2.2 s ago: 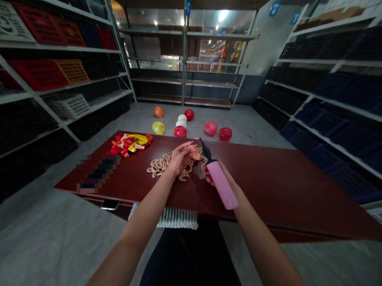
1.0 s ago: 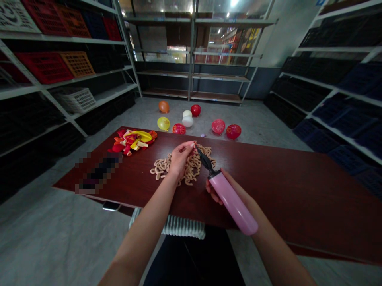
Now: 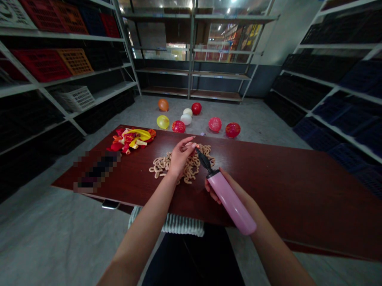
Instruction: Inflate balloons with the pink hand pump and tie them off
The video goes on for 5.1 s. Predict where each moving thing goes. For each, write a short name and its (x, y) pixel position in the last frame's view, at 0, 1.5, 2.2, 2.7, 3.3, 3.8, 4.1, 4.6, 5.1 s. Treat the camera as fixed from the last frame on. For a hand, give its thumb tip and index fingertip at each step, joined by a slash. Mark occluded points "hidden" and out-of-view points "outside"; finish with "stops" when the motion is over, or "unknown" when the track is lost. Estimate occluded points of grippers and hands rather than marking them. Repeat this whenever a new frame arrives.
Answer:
pink hand pump: (229, 199) (199, 175) (203, 181) (202, 180) (194, 146) (196, 146) (204, 144) (210, 143) (207, 143)
peach balloon: (193, 147) (166, 138) (168, 139) (168, 139) (159, 136) (157, 138) (144, 137) (131, 132) (130, 134)
left hand: (196, 144)/(193, 140) (174, 137)/(180, 138) (177, 136)/(186, 141) (175, 134)/(186, 137) (163, 120)/(173, 129) (163, 124)/(169, 131) (154, 126)/(159, 129) (149, 124)/(152, 129) (148, 125)/(151, 133)
right hand: (217, 167)/(206, 185) (189, 151)/(182, 164) (188, 163)/(186, 162) (185, 166)/(185, 157) (200, 156)/(201, 144) (201, 153)/(205, 143) (210, 151)/(214, 140) (216, 150)/(220, 139) (214, 150)/(217, 139)

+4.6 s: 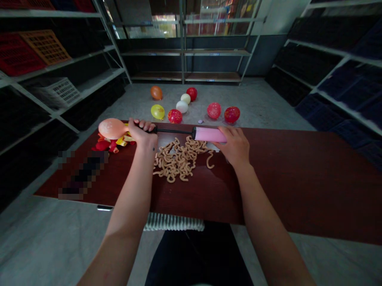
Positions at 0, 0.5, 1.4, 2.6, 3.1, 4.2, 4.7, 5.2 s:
pink hand pump: (206, 134) (202, 134) (190, 139) (205, 134) (195, 142) (204, 137) (203, 135) (192, 140)
peach balloon: (112, 129) (111, 131) (129, 129) (103, 131) (130, 131) (104, 130) (81, 127) (115, 124)
left hand: (133, 117)/(137, 123) (132, 118)/(136, 128) (155, 119)/(156, 130) (131, 118)/(131, 127) (159, 121)/(159, 134) (136, 118)/(135, 128) (119, 111)/(122, 126) (153, 114)/(155, 131)
right hand: (214, 140)/(218, 128) (211, 141)/(213, 128) (195, 147)/(200, 135) (212, 143)/(217, 130) (201, 148)/(204, 136) (212, 142)/(215, 130) (210, 144)/(214, 130) (195, 149)/(201, 136)

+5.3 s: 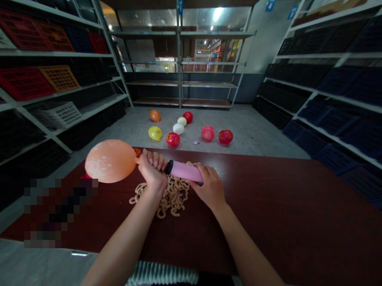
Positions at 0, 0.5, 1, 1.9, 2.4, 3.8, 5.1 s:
pink hand pump: (184, 171) (181, 170) (189, 167) (195, 165) (186, 171) (201, 167) (188, 168)
peach balloon: (111, 160) (111, 158) (104, 163) (87, 164) (112, 158) (80, 161) (100, 158)
left hand: (149, 148)/(150, 163) (147, 149)/(146, 160) (138, 150)/(136, 158) (124, 146)/(124, 159) (149, 144)/(151, 162) (120, 142)/(126, 156) (138, 146)/(138, 157)
right hand: (188, 179)/(194, 165) (186, 178)/(191, 164) (199, 173)/(201, 160) (203, 173)/(208, 158) (190, 180)/(195, 165) (214, 171)/(215, 162) (202, 173)/(203, 165)

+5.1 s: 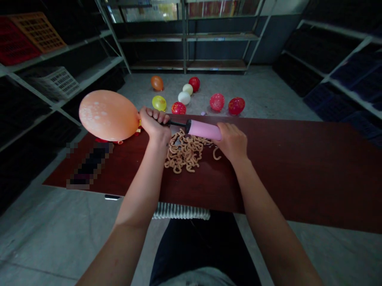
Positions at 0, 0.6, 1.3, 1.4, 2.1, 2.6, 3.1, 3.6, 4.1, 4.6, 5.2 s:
pink hand pump: (202, 130) (214, 128) (201, 132) (200, 132) (202, 130) (217, 127) (210, 127) (216, 127) (213, 128) (214, 129) (201, 132)
peach balloon: (109, 115) (100, 118) (110, 110) (110, 111) (116, 122) (112, 124) (93, 126) (100, 120) (104, 127) (108, 120) (127, 122)
left hand: (147, 104)/(149, 116) (133, 100)/(138, 115) (158, 100)/(168, 119) (159, 100)/(168, 119) (153, 107)/(154, 119) (136, 107)/(145, 119) (111, 102)/(132, 114) (122, 102)/(137, 117) (117, 102)/(135, 118) (124, 101)/(142, 119) (147, 104)/(164, 125)
right hand: (214, 135)/(217, 127) (226, 134)/(228, 126) (209, 136)/(210, 130) (209, 136)/(210, 130) (216, 135)/(218, 126) (231, 131)/(235, 123) (226, 132)/(227, 124) (229, 131)/(230, 124) (228, 133)/(229, 123) (227, 134)/(230, 124) (212, 138)/(213, 131)

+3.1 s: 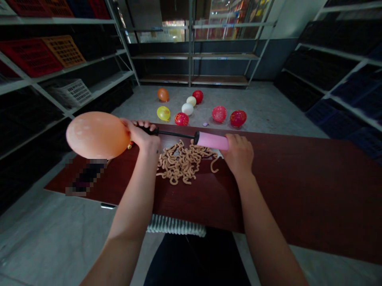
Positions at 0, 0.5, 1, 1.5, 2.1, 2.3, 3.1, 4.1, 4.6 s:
pink hand pump: (208, 140) (214, 140) (211, 141) (212, 142) (200, 145) (199, 144) (217, 141) (200, 145) (206, 143)
peach balloon: (98, 135) (106, 130) (109, 136) (113, 130) (130, 132) (120, 132) (113, 129) (129, 128) (120, 131)
left hand: (118, 114)/(135, 125) (127, 114)/(139, 128) (123, 114)/(138, 128) (129, 114)/(144, 130) (149, 117)/(164, 136) (141, 117)/(156, 134) (134, 115)/(147, 129) (152, 118)/(163, 135) (147, 120)/(153, 132)
right hand: (224, 145)/(226, 137) (228, 145)/(229, 137) (226, 146)/(228, 136) (225, 147)/(228, 138) (210, 150)/(212, 144) (211, 149)/(212, 142) (230, 144)/(234, 136) (213, 149)/(214, 143) (223, 147)/(224, 138)

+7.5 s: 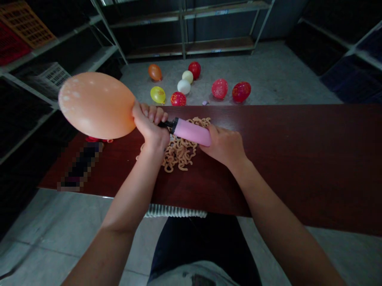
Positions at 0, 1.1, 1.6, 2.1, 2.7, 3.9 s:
pink hand pump: (190, 132) (221, 122) (206, 123) (192, 131) (199, 123) (197, 128)
peach balloon: (98, 105) (89, 119) (65, 117) (101, 109) (84, 115) (89, 112)
left hand: (128, 96)/(143, 115) (128, 101)/(133, 115) (108, 99)/(120, 113) (142, 100)/(148, 117) (125, 97)/(136, 112) (125, 97)/(144, 113)
right hand: (203, 142)/(208, 129) (238, 124)/(241, 114) (219, 130)/(222, 120) (204, 139)/(204, 125) (215, 127)/(218, 118) (209, 135)/(214, 125)

